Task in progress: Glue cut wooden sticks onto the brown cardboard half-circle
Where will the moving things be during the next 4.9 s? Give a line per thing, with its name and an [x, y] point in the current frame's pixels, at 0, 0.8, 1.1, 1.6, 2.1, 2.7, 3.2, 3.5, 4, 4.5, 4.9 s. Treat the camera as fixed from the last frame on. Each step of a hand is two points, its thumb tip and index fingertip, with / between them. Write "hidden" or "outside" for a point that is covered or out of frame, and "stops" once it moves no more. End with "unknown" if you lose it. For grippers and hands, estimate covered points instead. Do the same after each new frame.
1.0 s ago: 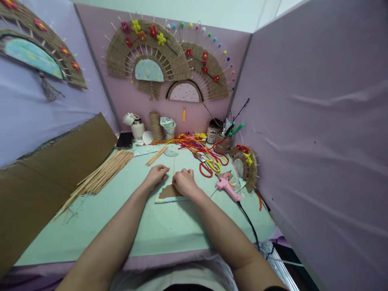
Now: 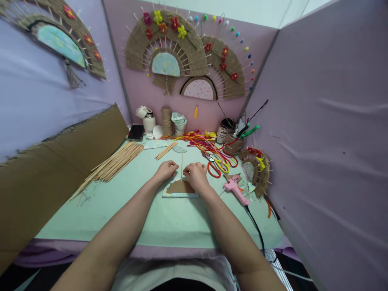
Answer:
red and yellow scissors: [215, 163] [215, 163] [215, 163] [215, 163] [215, 163] [215, 163] [215, 163] [213, 161] [198, 163] [187, 161] [186, 159]
right hand: [185, 172]/[183, 175] [183, 178]/[183, 181] [183, 177]/[182, 180] [183, 176]/[182, 181] [183, 177]/[182, 181] [183, 177]/[182, 182] [183, 175]/[182, 180] [206, 168]/[208, 169] [200, 172]/[199, 174] [192, 171]/[191, 172] [191, 168]/[189, 169]

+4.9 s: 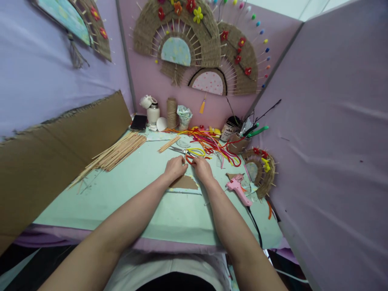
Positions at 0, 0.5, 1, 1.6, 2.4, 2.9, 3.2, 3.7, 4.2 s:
pink hot glue gun: [237, 188] [237, 188] [237, 188] [237, 188] [231, 185] [237, 185] [244, 183] [209, 192] [195, 190]
thin wooden stick: hidden hidden hidden hidden [147, 150] [161, 146] [152, 145] [142, 173] [155, 188]
left hand: [186, 164]/[184, 163] [187, 164]/[185, 163] [170, 151]/[171, 149] [164, 147]/[162, 145] [163, 156]/[161, 147] [166, 159]/[164, 150] [169, 160]/[165, 158] [161, 178]/[154, 179] [172, 191]/[172, 194]
right hand: [194, 163]/[192, 164] [198, 162]/[195, 160] [206, 162]/[205, 158] [204, 162]/[203, 162] [227, 174]/[227, 174] [234, 191]/[241, 188] [242, 187]/[244, 185] [208, 196]/[201, 199] [179, 197]/[182, 194]

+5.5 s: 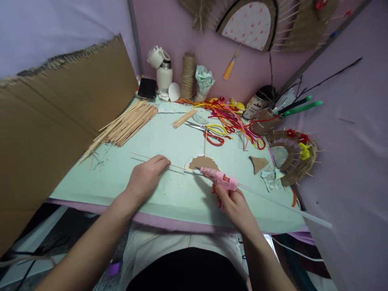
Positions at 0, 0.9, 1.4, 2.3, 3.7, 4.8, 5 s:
pink hot glue gun: [219, 179] [210, 178] [210, 178] [214, 181] hidden [213, 173] [212, 173]
right hand: [215, 183]/[213, 194] [207, 182]/[207, 194] [207, 182]/[205, 193] [210, 185]/[203, 179] unknown

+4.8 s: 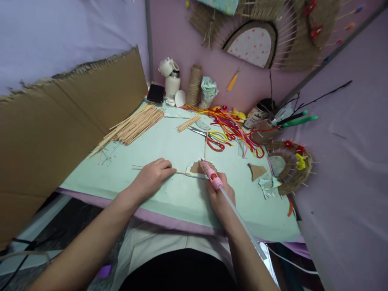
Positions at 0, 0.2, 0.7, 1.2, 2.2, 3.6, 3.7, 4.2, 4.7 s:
pink hot glue gun: [212, 176] [212, 176] [212, 176] [211, 176] [236, 175] [263, 178] stops
left hand: [171, 171]/[176, 173] [171, 171]/[177, 173] [171, 171]/[177, 173] [170, 170]/[177, 173] [176, 172]/[182, 172] [179, 172]/[182, 172] stops
right hand: [208, 179]/[209, 173] [209, 180]/[209, 175] [208, 179]/[208, 173] [208, 179]/[208, 175] [231, 177]/[232, 175] [199, 179]/[191, 176] [198, 179]/[191, 176] [198, 177]/[190, 175] [196, 177]/[187, 174]

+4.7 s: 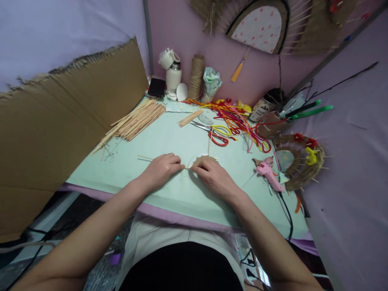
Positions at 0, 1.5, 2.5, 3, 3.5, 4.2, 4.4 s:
right hand: [198, 172]/[189, 170] [196, 165]/[191, 163] [193, 166]/[192, 160] stops

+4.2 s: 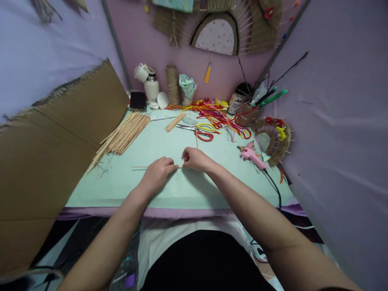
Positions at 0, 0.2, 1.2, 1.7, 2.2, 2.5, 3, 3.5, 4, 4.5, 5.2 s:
thin wooden stick: [161, 167] [161, 167] [161, 167] [160, 167] [160, 167] [160, 167] [161, 167] [169, 168] [169, 168] [170, 167] [159, 169]
brown cardboard half-circle: [192, 163] [192, 163] [192, 163] [192, 163] [192, 163] [192, 163] [195, 165] [199, 164] [204, 160] [205, 162] [195, 162]
right hand: [185, 166]/[183, 158] [185, 166]/[183, 158] [185, 166]/[183, 158] [184, 166]/[183, 158] [184, 162]/[184, 158] [184, 160]/[184, 159] [187, 161]/[187, 157] [194, 163]/[194, 162] [206, 153]/[204, 156] [214, 158]/[212, 154] [197, 164]/[198, 155]

